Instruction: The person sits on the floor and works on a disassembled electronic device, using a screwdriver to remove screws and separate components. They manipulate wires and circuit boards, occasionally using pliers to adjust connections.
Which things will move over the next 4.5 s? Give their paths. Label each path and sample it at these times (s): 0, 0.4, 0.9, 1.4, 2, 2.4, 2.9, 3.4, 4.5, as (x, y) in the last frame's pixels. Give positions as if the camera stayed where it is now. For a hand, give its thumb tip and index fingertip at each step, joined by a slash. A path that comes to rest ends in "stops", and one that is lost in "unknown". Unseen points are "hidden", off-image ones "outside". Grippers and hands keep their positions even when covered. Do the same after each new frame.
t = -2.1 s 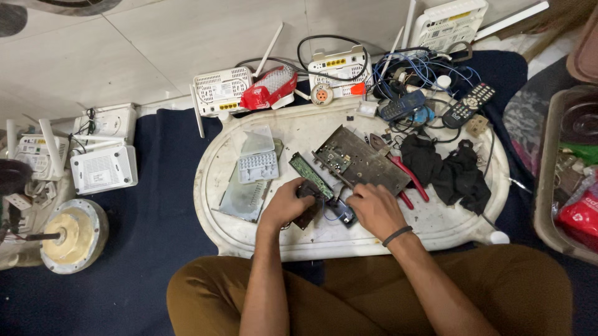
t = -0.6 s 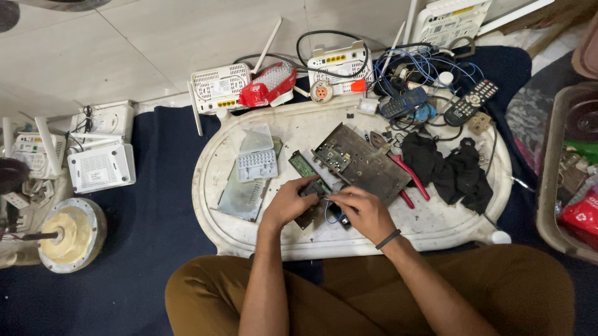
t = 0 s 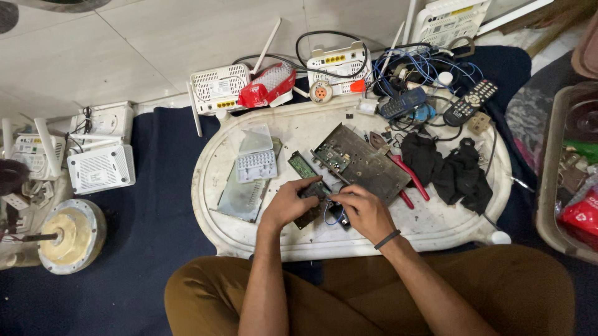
small square circuit board: (309, 204) (309, 205) (313, 206) (315, 209) (314, 209) (314, 211) (311, 213) (316, 216) (338, 182)
left hand: (314, 202)/(320, 180) (316, 203)/(322, 180) (317, 207)/(324, 183) (323, 213)/(325, 185) (325, 209)/(327, 194) (322, 211)/(323, 199) (307, 189)/(316, 183) (317, 183)/(318, 174) (306, 222)/(317, 229)
right hand: (342, 203)/(332, 195) (341, 201)/(334, 195) (340, 203)/(338, 197) (341, 204)/(340, 198) (340, 205)/(337, 196) (340, 205)/(335, 195) (329, 225)/(326, 196) (326, 223)/(324, 190) (349, 187)/(351, 192)

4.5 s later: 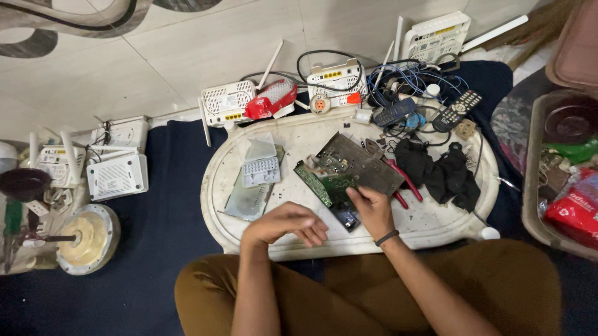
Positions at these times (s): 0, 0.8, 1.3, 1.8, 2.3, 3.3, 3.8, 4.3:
small square circuit board: (339, 187) (353, 178) (354, 175) (370, 170) (372, 170) (365, 179) (368, 181) (350, 197)
long black front panel with green circuit strip: (324, 193) (320, 189) (320, 188) (328, 188) (330, 187) (334, 192) (330, 193) (309, 190)
left hand: (309, 222)/(319, 229) (332, 207)/(322, 212) (331, 202)/(324, 212) (344, 200)/(324, 196) (348, 198)/(345, 200) (359, 209)/(329, 197) (349, 205)/(329, 202) (313, 206)/(303, 194)
right hand: (349, 191)/(351, 197) (361, 182)/(368, 195) (364, 181)/(369, 180) (376, 177)/(379, 171) (368, 178)/(378, 171) (367, 187)/(372, 172) (387, 174)/(389, 166) (362, 204)/(367, 200)

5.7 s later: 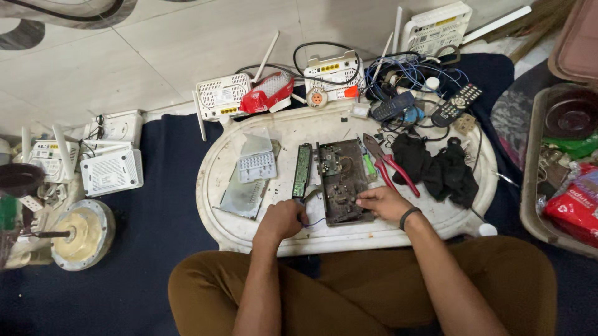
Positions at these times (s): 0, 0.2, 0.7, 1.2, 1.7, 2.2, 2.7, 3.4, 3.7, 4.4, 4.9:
left hand: (298, 221)/(304, 223) (299, 223)/(305, 222) (324, 226)/(316, 221) (329, 223)/(318, 223) (333, 214)/(318, 216) (333, 214)/(316, 213) (346, 215)/(314, 212) stops
right hand: (358, 203)/(356, 200) (356, 204)/(354, 200) (355, 206)/(355, 201) (354, 206)/(354, 206) (360, 211)/(357, 203) (360, 219)/(355, 205) (361, 218)/(355, 205) (356, 195)/(353, 186) (356, 199)/(351, 186) (357, 195)/(352, 189) (351, 193)/(350, 187)

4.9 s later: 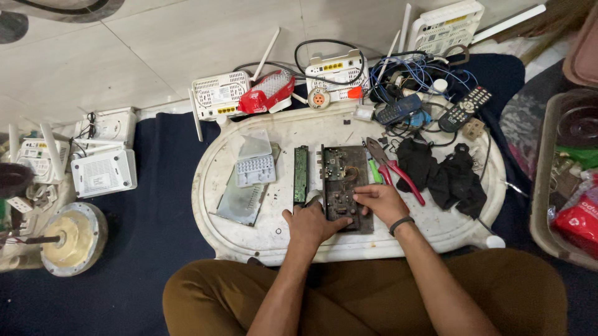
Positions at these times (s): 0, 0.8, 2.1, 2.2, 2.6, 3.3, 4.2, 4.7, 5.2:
left hand: (352, 225)/(316, 215) (351, 226)/(317, 216) (335, 219)/(319, 225) stops

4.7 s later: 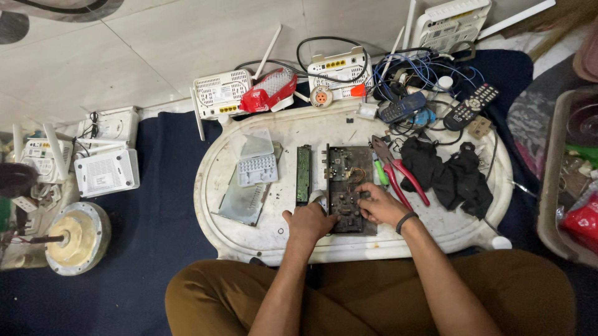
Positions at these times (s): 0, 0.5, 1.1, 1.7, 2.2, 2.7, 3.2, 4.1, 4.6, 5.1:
left hand: (339, 220)/(320, 219) (338, 220)/(321, 221) (325, 214)/(314, 207) (351, 214)/(321, 180) (353, 214)/(322, 177) (350, 214)/(339, 181) (351, 216)/(340, 183) (351, 218)/(341, 184) (343, 218)/(336, 177) (323, 211)/(318, 177)
right hand: (358, 203)/(355, 193) (358, 204)/(355, 196) (356, 205)/(349, 194) (353, 201)/(350, 195) (354, 200)/(351, 195) (354, 199)/(351, 194) (355, 200)/(351, 194) (358, 196)/(352, 190) (356, 198)/(356, 193) (351, 208)/(361, 206)

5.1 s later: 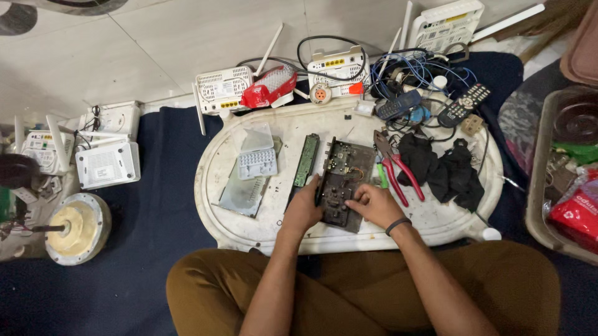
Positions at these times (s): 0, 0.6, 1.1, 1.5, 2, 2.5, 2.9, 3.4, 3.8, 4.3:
left hand: (321, 207)/(316, 173) (323, 207)/(319, 176) (323, 207)/(320, 176) (324, 201)/(319, 175) (323, 188)/(317, 177) stops
right hand: (349, 204)/(358, 202) (348, 206)/(355, 208) (351, 206)/(353, 203) (360, 184)/(362, 175) (352, 175)/(354, 165) (350, 174)/(351, 165) (348, 172)/(352, 165) (350, 172)/(351, 165) (352, 172)/(352, 165) (353, 172)/(355, 168)

